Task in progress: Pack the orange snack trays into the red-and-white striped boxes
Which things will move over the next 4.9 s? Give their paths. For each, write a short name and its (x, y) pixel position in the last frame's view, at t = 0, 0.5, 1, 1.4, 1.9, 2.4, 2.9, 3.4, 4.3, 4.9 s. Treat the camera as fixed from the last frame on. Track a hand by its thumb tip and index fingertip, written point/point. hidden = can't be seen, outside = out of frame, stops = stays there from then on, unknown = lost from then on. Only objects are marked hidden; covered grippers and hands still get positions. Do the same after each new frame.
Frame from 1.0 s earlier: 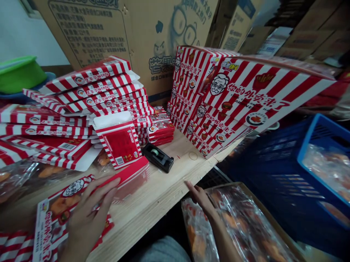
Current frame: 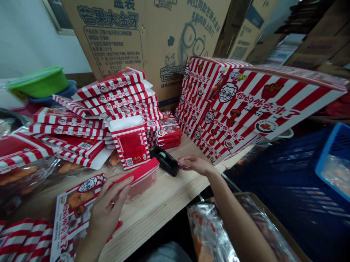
red-and-white striped box: (137, 180) (136, 180) (144, 180) (83, 190) (62, 216) stops
red-and-white striped box: (131, 143) (131, 143) (131, 143) (131, 143) (127, 153) (127, 187) (130, 193) (124, 198) (133, 194) (137, 188)
left hand: (125, 187)/(132, 178) (126, 187)/(133, 178) (135, 192)/(144, 178) (75, 212)/(65, 186) (98, 183)/(87, 167) (108, 190)/(105, 175) (117, 201)/(121, 203) (117, 208)/(127, 197) (121, 209)/(129, 201) (129, 202)/(136, 189)
right hand: (176, 162)/(178, 166) (184, 164)/(186, 170) (143, 178)/(165, 157) (151, 163)/(153, 155) (141, 153)/(143, 145) (152, 181)/(144, 178) (145, 197)/(148, 191) (141, 196)/(140, 194) (173, 161)/(176, 165) (180, 169)/(181, 173)

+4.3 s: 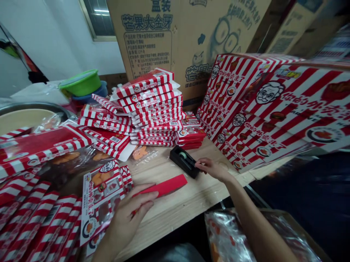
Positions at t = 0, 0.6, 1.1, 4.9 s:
red-and-white striped box: (161, 189) (165, 184) (167, 186) (206, 106)
stack of filled striped boxes: (110, 211) (110, 211) (110, 211) (205, 120)
left hand: (150, 201)/(158, 195) (158, 196)/(165, 185) (158, 196)/(170, 178) (207, 114)/(202, 114)
right hand: (196, 163)/(198, 167) (205, 171)/(205, 176) (169, 181)/(178, 164) (228, 119)/(227, 117)

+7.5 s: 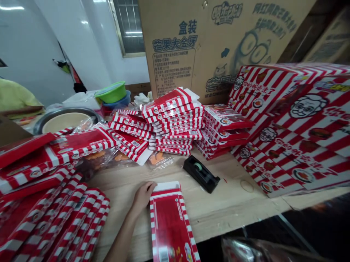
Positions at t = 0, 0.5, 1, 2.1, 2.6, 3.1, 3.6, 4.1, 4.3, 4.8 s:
red-and-white striped box: (171, 226) (168, 229) (145, 235) (134, 245) (132, 244) (150, 247) (153, 248) (150, 258) (144, 238) (151, 242)
red-and-white striped box: (25, 149) (25, 149) (25, 149) (25, 149) (25, 149) (25, 149) (25, 149) (25, 149) (25, 149) (12, 157)
clear-wrapped orange snack tray: hidden hidden (202, 214) (168, 193) (205, 154) (168, 171) (164, 167) (149, 261) (144, 241) (150, 245)
clear-wrapped orange snack tray: hidden hidden (206, 234) (158, 217) (158, 217) (158, 217) (158, 217) (158, 217) (163, 202) (178, 197)
left hand: (154, 184)/(157, 187) (153, 198)/(151, 207) (134, 201)/(132, 208) (154, 201)/(149, 192) (113, 193)/(122, 178) (128, 195)/(130, 193) (135, 194)/(131, 207) (134, 211)/(136, 206) (121, 198)/(124, 200) (58, 165)/(47, 151)

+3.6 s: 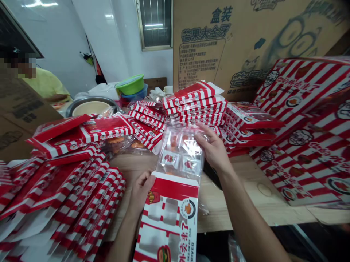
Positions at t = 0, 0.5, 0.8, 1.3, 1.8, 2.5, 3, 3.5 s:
red-and-white striped box: (168, 224) (163, 233) (158, 217) (163, 222) stops
red-and-white striped box: (63, 127) (63, 127) (63, 127) (58, 131) (104, 165) (155, 203) (144, 207) (155, 222)
clear-wrapped orange snack tray: (182, 156) (162, 235) (158, 220) (162, 224) (162, 224) hidden hidden hidden
clear-wrapped orange snack tray: (184, 193) (184, 193) (180, 187) (196, 185) (194, 196) (205, 185) (196, 206) (222, 141)
left hand: (155, 175)/(150, 186) (152, 190)/(152, 187) (140, 179)/(141, 181) (94, 141)/(86, 128) unknown
right hand: (193, 137)/(191, 129) (177, 202)/(173, 205) (186, 181)/(188, 179) (210, 187)/(212, 182) (204, 189)/(204, 186) (201, 194)/(196, 181) (197, 195)/(199, 191) (214, 153)/(219, 152)

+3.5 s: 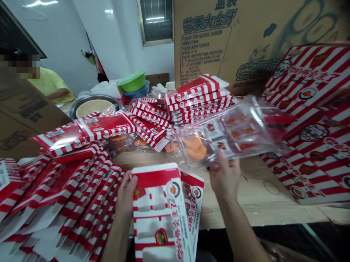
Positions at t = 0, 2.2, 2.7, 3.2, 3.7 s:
red-and-white striped box: (157, 218) (180, 222) (180, 222) (180, 222) hidden
red-and-white striped box: (105, 125) (107, 127) (120, 116) (173, 219) (178, 236)
clear-wrapped orange snack tray: (227, 137) (179, 225) (179, 225) hidden hidden
left hand: (139, 175)/(138, 175) (120, 129)/(120, 122) (88, 132)/(87, 127) (160, 200)/(154, 178) (189, 189)/(201, 178)

